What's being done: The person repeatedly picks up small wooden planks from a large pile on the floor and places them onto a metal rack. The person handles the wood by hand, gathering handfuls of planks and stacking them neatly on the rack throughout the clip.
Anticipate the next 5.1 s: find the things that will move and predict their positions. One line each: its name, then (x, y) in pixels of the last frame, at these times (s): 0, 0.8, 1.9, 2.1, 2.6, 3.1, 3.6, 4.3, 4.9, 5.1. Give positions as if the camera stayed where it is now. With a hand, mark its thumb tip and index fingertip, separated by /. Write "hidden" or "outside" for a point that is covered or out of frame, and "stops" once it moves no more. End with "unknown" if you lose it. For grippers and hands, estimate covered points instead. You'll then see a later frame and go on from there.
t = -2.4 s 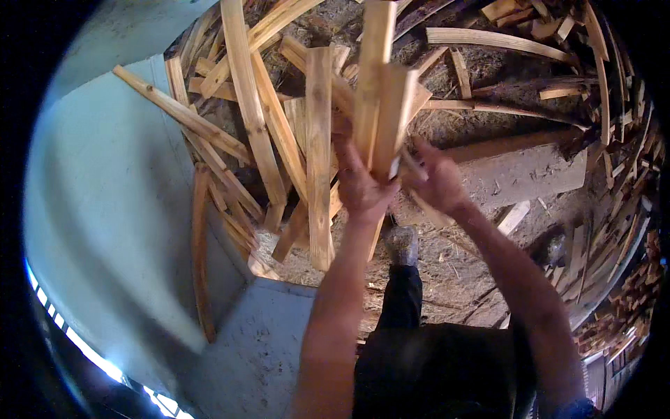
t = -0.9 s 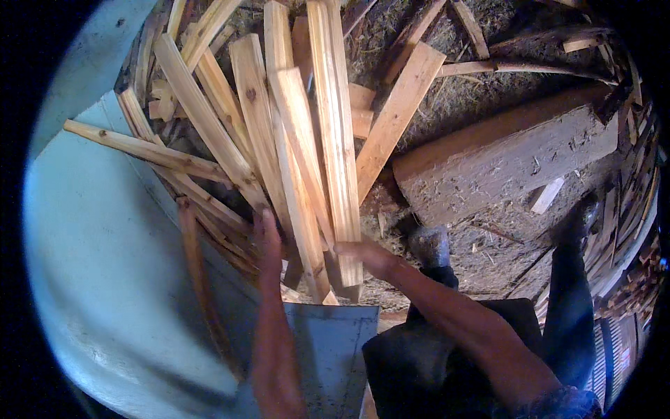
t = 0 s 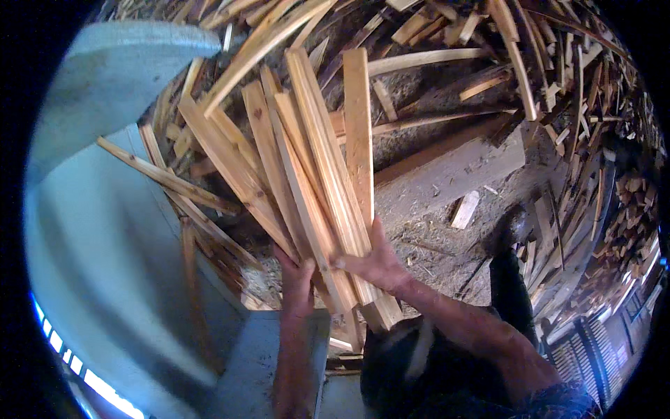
bundle of wooden planks: (309, 194) (398, 163) (527, 293) (552, 340) (537, 366) (510, 337) (496, 336) (558, 345) hidden hidden
flat orange-brown plank: hidden (261, 171) (328, 157) (336, 165) stops
left hand: (312, 250)/(284, 232) (426, 244)/(384, 221) (534, 351)/(522, 327) (547, 388)/(533, 369) (537, 395)/(526, 378) (502, 358)/(504, 345) (479, 347)/(477, 332) (527, 344)/(502, 321) unknown
right hand: (335, 261)/(366, 215) (449, 221)/(445, 182) (558, 357)/(550, 298) (562, 395)/(553, 367) (550, 399)/(541, 377) (520, 356)/(512, 330) (499, 369)/(497, 328) (535, 353)/(516, 316) unknown

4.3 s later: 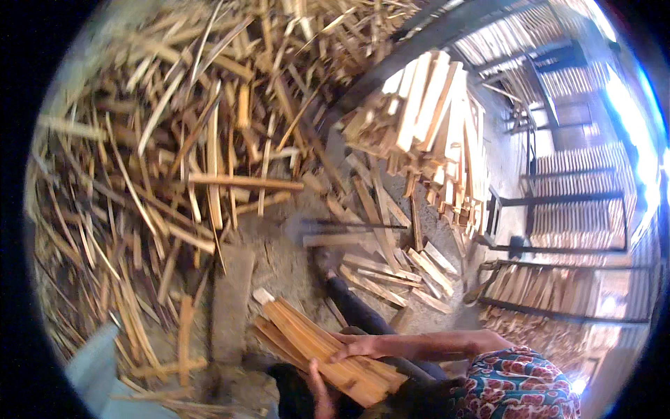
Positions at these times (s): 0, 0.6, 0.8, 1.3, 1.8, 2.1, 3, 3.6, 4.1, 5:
bundle of wooden planks: (325, 351) (497, 180) (501, 160) (451, 115) (451, 115) (451, 115) (451, 115) (451, 115) hidden hidden
flat orange-brown plank: (185, 340) (185, 340) (185, 340) (185, 340) (185, 340) (185, 340) (185, 340) (185, 340) (185, 340) (184, 355)
narrow golden plank: hidden (531, 83) (531, 83) (405, 95) (444, 74) (455, 69) (468, 69) hidden hidden hidden
left hand: (311, 362)/(305, 354) (508, 257)/(461, 223) (504, 189)/(483, 158) (368, 145)/(349, 154) (407, 180)/(408, 168) (390, 173)/(374, 165) (441, 142)/(448, 134) (324, 249)/(316, 243) (249, 347)/(240, 346) outside
right hand: (331, 359)/(322, 339) (514, 275)/(494, 232) (509, 206)/(505, 181) (449, 171)/(459, 158) (400, 133)/(396, 122) (416, 140)/(417, 130) (440, 128)/(437, 120) (359, 174)/(359, 152) (298, 337)/(284, 329) (204, 327)/(196, 322)

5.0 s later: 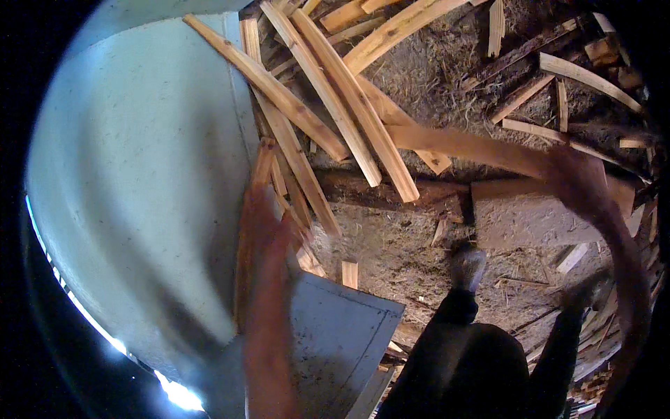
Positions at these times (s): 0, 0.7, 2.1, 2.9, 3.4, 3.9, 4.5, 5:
flat orange-brown plank: (487, 150) (520, 209) (596, 149) (588, 140) (584, 143) (586, 141) (561, 153) (574, 171)
wide knotty plank: hidden (457, 131) (585, 123) (585, 123) (585, 123) hidden hidden hidden
long pale rough plank: (359, 103) (359, 103) outside (533, 159) stops
bark-edged plank: (325, 92) (325, 92) (454, 63) (420, 100) (482, 192) stops
long yellow knotty plank: hidden hidden hidden hidden outside outside (501, 22) (588, 99)
short brown plank: hidden hidden hidden hidden hidden (456, 154) (540, 214) (559, 204)
left hand: (283, 215)/(258, 190) (442, 212)/(390, 139) (470, 53)/(455, 35) (452, 103)/(432, 90) (481, 146)/(471, 126) (392, 25)/(369, 4) (457, 51)/(441, 46) (531, 228)/(508, 180)
right hand: (544, 178)/(541, 157) (485, 302)/(494, 259) (566, 185)/(573, 163) (571, 185)/(576, 166) (570, 184)/(575, 167) (567, 185)/(575, 170) (551, 189)/(557, 175) (597, 174)/(582, 156)

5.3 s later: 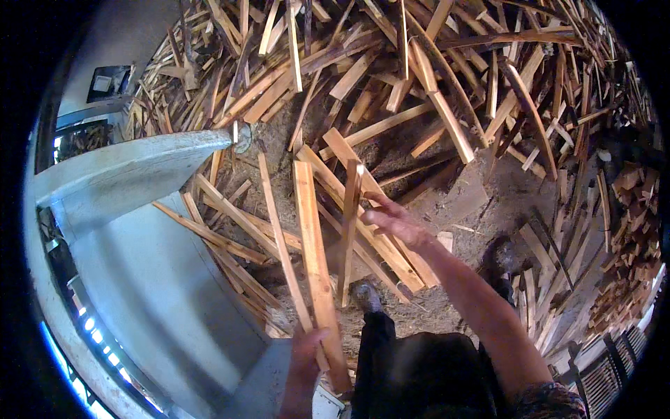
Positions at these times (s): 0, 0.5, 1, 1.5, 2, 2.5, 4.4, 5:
bundle of wooden planks: hidden hidden (378, 214) (366, 209) (379, 212) (397, 209) (374, 201) (374, 201)
thin long wooden strip: (287, 262) (361, 236) (317, 200) (330, 213) (329, 217) outside hidden hidden
long yellow knotty plank: (317, 272) (394, 243) (374, 180) (388, 189) stops
short brown plank: (350, 230) (350, 256) (351, 205) (350, 212) hidden hidden hidden hidden
small bunch of planks: hidden hidden hidden (244, 229) (244, 229) (244, 229) (263, 249) (264, 241)
left hand: (325, 333)/(325, 314) (404, 316)/(393, 295) (361, 261)/(342, 253) (377, 247)/(367, 239) (386, 264)/(365, 256) (330, 97)/(303, 105) (246, 259)/(245, 258) (247, 244)/(255, 237)
right hand: (375, 211)/(371, 198) (401, 273)/(397, 255) (415, 243)/(415, 225) (407, 294)/(411, 269) (433, 300)/(424, 285) (467, 311)/(450, 292) (288, 243)/(292, 233) (276, 250)/(284, 237)

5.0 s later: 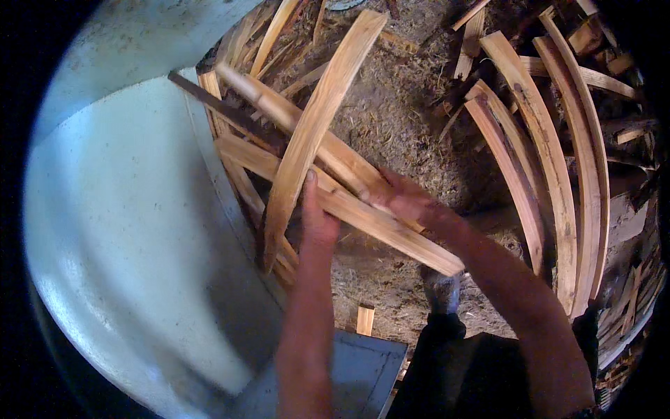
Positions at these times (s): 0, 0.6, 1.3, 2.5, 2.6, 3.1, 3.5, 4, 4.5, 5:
bundle of wooden planks: (550, 168) (550, 168) (548, 206) (539, 170) (543, 169) (538, 173) (540, 181) (513, 175) (513, 175) (517, 189)
slim wooden slat: hidden (263, 236) (263, 236) (263, 236) (263, 236) (258, 204) (518, 369) hidden hidden (584, 274)
small bunch of planks: (325, 173) (494, 261) (552, 265) hidden hidden hidden hidden hidden hidden hidden
left hand: (306, 176)/(318, 165) (522, 329)/(502, 310) (560, 335)/(539, 305) (296, 241)/(282, 237) (300, 243)/(287, 238) (297, 257)/(283, 250) (434, 320)/(423, 314) (554, 325)/(535, 310) (532, 312)/(507, 299) (494, 221)/(467, 208)
right hand: (370, 203)/(375, 178) (527, 383)/(539, 328) (567, 367)/(579, 344) (579, 254)/(592, 214) (579, 260)/(593, 221) (577, 265)/(587, 214) (592, 294)/(596, 246) unknown

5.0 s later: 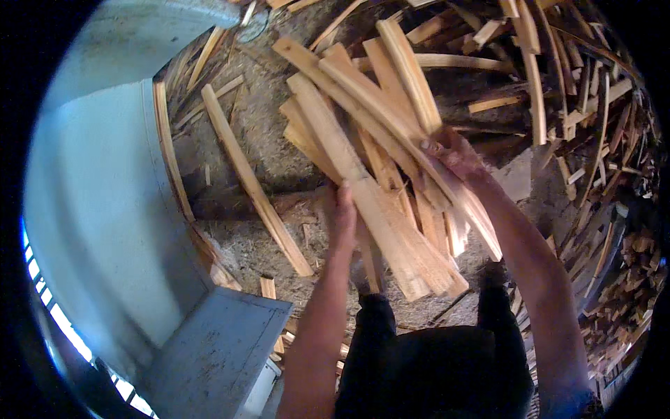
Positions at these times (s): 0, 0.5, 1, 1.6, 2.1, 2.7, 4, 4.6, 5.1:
bundle of wooden planks: (387, 168) (386, 162) (390, 160) (367, 162) (379, 181) (519, 375) (615, 372) (622, 355) (627, 337)
slim wooden slat: (356, 183) (364, 176) (367, 173) hidden hidden hidden hidden hidden hidden
long pale plank: (251, 183) (251, 183) (284, 206) (319, 159) (338, 166) (467, 374) hidden hidden (638, 316)
left hand: (346, 184)/(335, 181) (308, 189)/(273, 180) (296, 227)/(296, 214) (331, 168)/(337, 167) (378, 206)/(373, 192) (500, 418)/(501, 410) outside (616, 369)/(627, 342) (621, 336)/(626, 320)
right hand: (424, 140)/(426, 131) (407, 162)/(414, 127) (412, 161)/(415, 140) (409, 151)/(391, 148) (414, 216)/(405, 181) (535, 395)/(531, 376) unknown

